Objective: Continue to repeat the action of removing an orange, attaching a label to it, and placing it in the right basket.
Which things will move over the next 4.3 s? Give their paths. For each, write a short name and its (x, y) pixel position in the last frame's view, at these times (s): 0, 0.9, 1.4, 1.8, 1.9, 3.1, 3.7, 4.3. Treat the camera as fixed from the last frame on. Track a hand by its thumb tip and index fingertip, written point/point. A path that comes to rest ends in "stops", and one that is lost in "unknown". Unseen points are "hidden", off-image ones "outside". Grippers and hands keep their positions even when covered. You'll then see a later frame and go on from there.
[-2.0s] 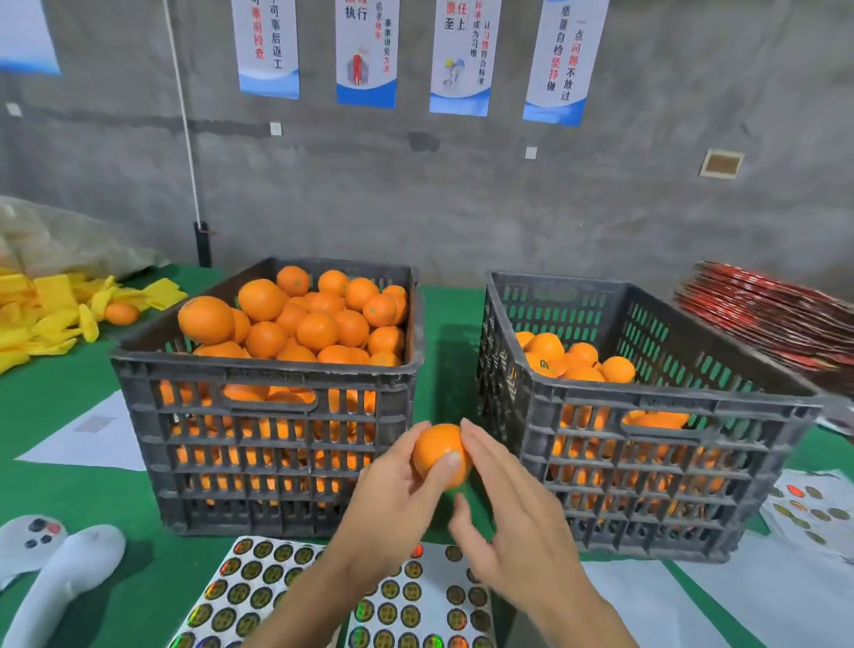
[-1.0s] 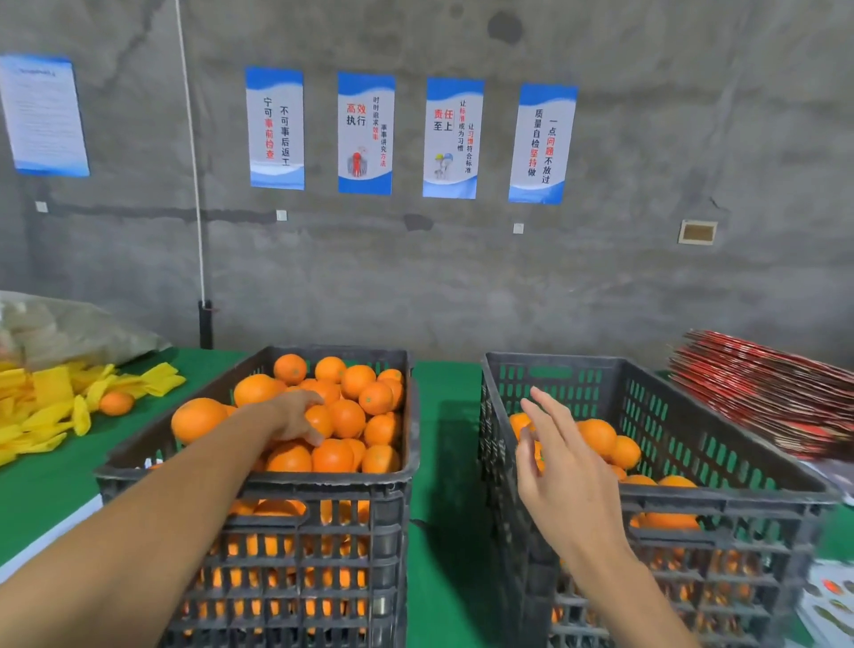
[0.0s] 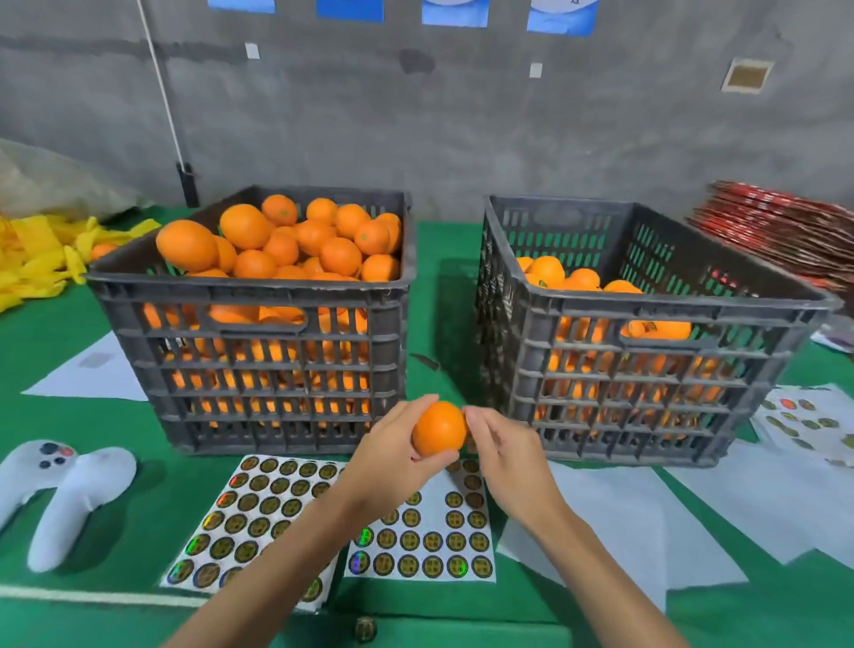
orange: (439, 429) (421, 445) (436, 380) (472, 243) (493, 215) (563, 269) stops
orange: hidden hidden hidden hidden hidden (395, 195) (438, 424) (426, 441)
left hand: (458, 453)/(440, 391) (433, 459)/(414, 418) (446, 383)/(439, 359) (486, 236)/(473, 226) (479, 210)/(470, 197) (416, 216)/(396, 168) (451, 436)/(432, 400) (438, 446)/(430, 422)
right hand: (471, 415)/(459, 428) (451, 461)/(460, 472) (467, 366)/(460, 364) (470, 271)/(508, 215) (493, 247)/(533, 198) (452, 237)/(460, 189) (446, 460)/(452, 417) (444, 514)/(445, 491)

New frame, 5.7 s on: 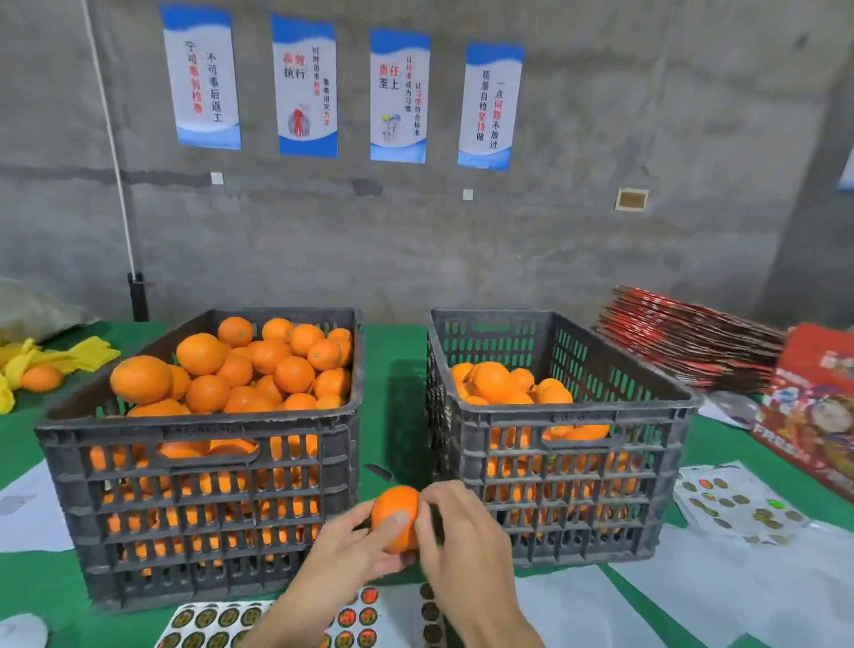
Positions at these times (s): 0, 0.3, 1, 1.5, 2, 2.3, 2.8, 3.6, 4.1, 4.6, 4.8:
orange: (398, 517) (421, 402) (579, 388) stops
orange: hidden hidden hidden hidden (318, 329) (406, 398) (390, 564) (392, 551) (398, 508) (416, 394) (457, 368)
round holographic sticker: hidden hidden hidden hidden hidden hidden hidden hidden (415, 501) (425, 398) (441, 378)
left hand: (410, 531)/(400, 507) (439, 391)/(430, 386) (287, 410)/(272, 410) (285, 423)/(279, 388) (329, 338)/(316, 300) (412, 416)/(396, 371) (405, 563)/(387, 536) (405, 549)/(386, 521) (406, 509)/(396, 484) (398, 384)/(414, 366) (424, 358)/(418, 339)
right hand: (422, 506)/(419, 502) (420, 433)/(448, 373) (461, 368)/(458, 344) (389, 416)/(381, 399) (378, 400)/(383, 354) (427, 404)/(426, 361) (414, 602)/(424, 587) (407, 643)/(406, 639) (424, 504)/(412, 496) (427, 400)/(435, 372) (446, 380)/(474, 348)

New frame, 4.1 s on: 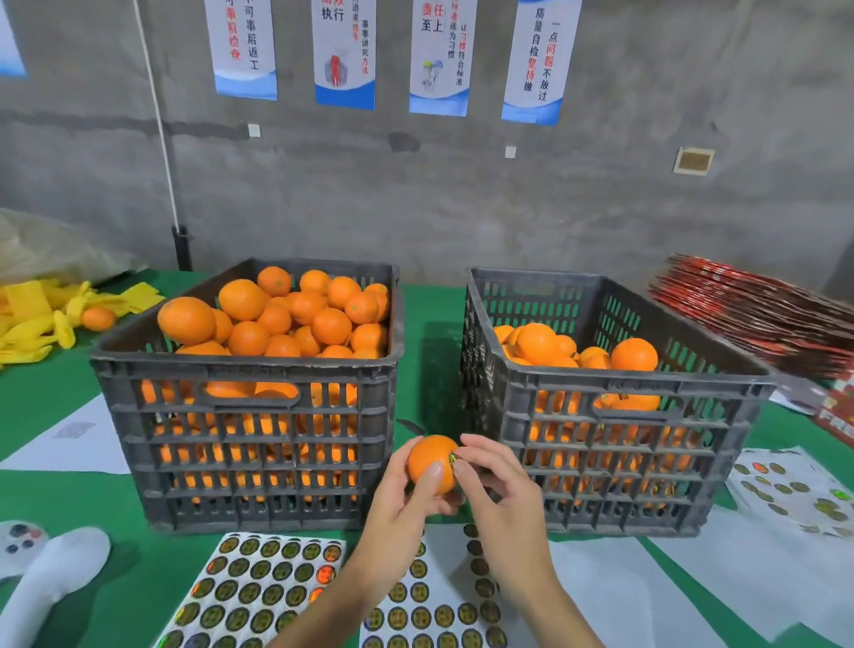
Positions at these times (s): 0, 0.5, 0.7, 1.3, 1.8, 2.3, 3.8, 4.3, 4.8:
orange: (435, 464) (463, 349) (509, 323) hidden hidden hidden hidden hidden hidden
orange: hidden hidden hidden hidden (273, 332) (443, 398) (440, 490) (441, 493) (433, 479)
partly used sticker sheet: (438, 595) (438, 595) (438, 595) (438, 595) (438, 595) (438, 595) (431, 539) (431, 541) (441, 544)
round holographic sticker: (454, 458) (472, 353) (491, 333) hidden hidden hidden hidden hidden hidden
left hand: (444, 465)/(433, 440) (444, 337)/(459, 320) (474, 311)/(465, 292) (302, 385)/(284, 376) (300, 316)/(299, 320) (468, 403)/(458, 366) (458, 496)/(446, 458) (459, 503)/(450, 464) (448, 477)/(439, 451)
right hand: (463, 462)/(451, 453) (476, 355)/(484, 327) (496, 335)/(529, 303) (457, 342)/(460, 307) (435, 361)/(434, 329) (450, 421)/(467, 371) (427, 581)/(435, 549) (437, 560)/(436, 557) (479, 491)/(474, 500)

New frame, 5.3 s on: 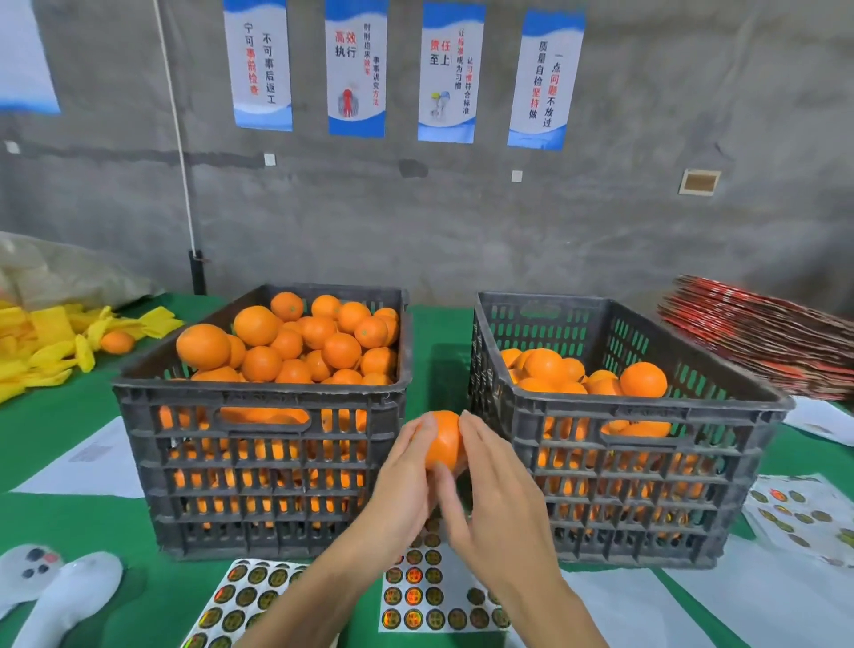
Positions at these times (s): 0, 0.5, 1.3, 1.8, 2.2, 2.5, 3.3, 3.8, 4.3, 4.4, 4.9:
orange: (442, 440) (572, 349) hidden hidden hidden hidden hidden hidden hidden hidden hidden
large oval orange: (203, 346) (203, 346) (218, 342) (429, 414) (447, 540) (438, 542) (444, 523) (477, 391) (588, 341) (551, 366) (551, 366)
left hand: (434, 423)/(450, 419) (430, 330)/(440, 326) (225, 340)/(230, 315) (440, 441)/(435, 382) (462, 561)/(457, 502) (452, 560)/(446, 507) (463, 545)/(441, 483) (485, 430)/(468, 350) (460, 344)/(444, 294) (430, 341)/(418, 305) (318, 405)/(301, 407)
right hand: (443, 461)/(461, 416) (576, 383)/(564, 338) (340, 367)/(341, 345) (463, 404)/(446, 377) (473, 539)/(461, 523) (459, 605)/(464, 573) (482, 513)/(476, 501) (462, 415)/(501, 360) (591, 353)/(616, 313) (587, 356)/(610, 319) (377, 372)/(384, 336)

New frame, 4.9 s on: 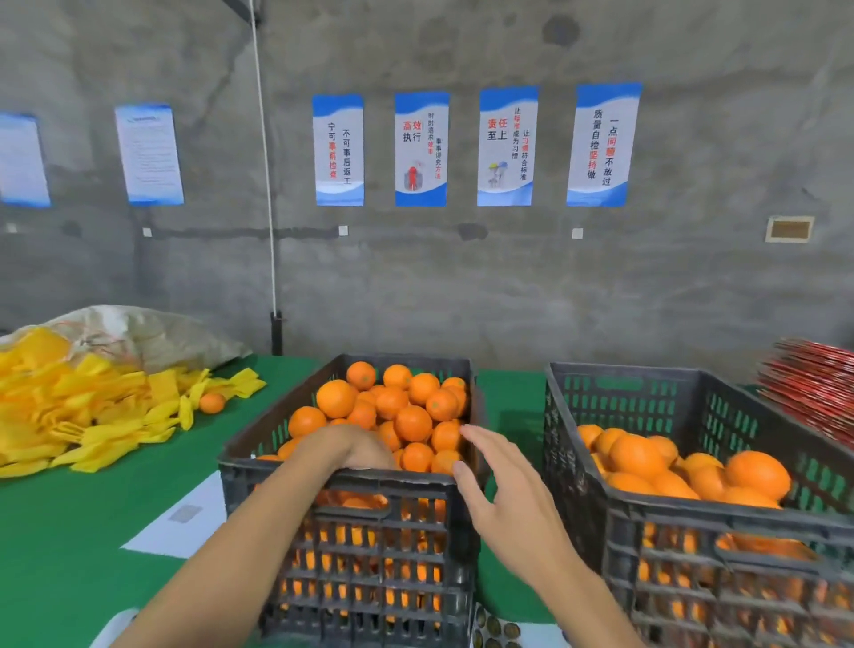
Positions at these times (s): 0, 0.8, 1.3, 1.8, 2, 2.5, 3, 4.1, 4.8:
orange: hidden (480, 423) (544, 627) (521, 638) stops
partly used sticker sheet: (516, 633) (516, 633) (516, 633) (516, 633) outside outside outside outside outside
left hand: (394, 490)/(376, 488) (486, 406)/(471, 382) (553, 630)/(534, 569) (527, 635)/(519, 599) (528, 636)/(520, 596) (523, 629)/(512, 592) stops
right hand: (456, 463)/(461, 423) (474, 446)/(500, 392) outside/(550, 577) outside outside outside outside outside outside

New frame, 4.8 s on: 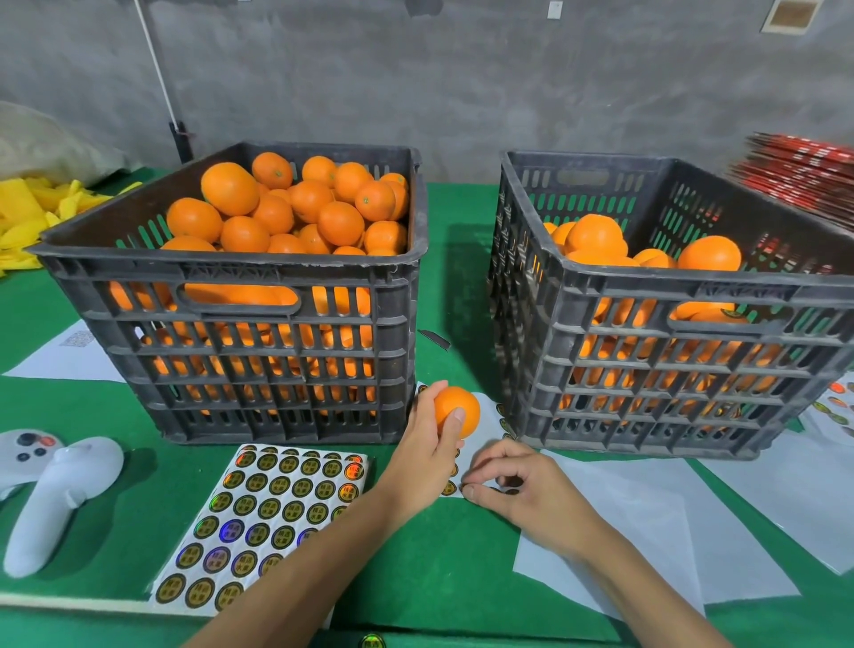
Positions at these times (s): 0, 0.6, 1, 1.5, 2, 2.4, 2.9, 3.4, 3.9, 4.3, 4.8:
orange: (455, 412) (454, 411) (458, 400) (528, 248) (731, 209) (819, 240) (819, 240) hidden hidden hidden hidden
orange: hidden hidden hidden hidden hidden hidden hidden (477, 266) (453, 419) (463, 428) (468, 439)
left hand: (457, 407)/(449, 379) (458, 407)/(448, 379) (452, 396)/(449, 371) (498, 267)/(490, 250) (425, 185)/(423, 159) (355, 277)/(328, 291) (333, 293)/(326, 277) (495, 304)/(490, 208) (472, 439)/(459, 386) (476, 449)/(468, 394) (478, 464)/(481, 406)
right hand: (463, 490)/(461, 486) (476, 464)/(476, 481) (485, 408)/(498, 415) (489, 324)/(541, 257) (630, 256)/(623, 180) (438, 237)/(443, 207) (457, 244)/(455, 217) (530, 275)/(515, 237) (481, 508)/(477, 472) (491, 486)/(483, 487) (482, 498)/(478, 470)

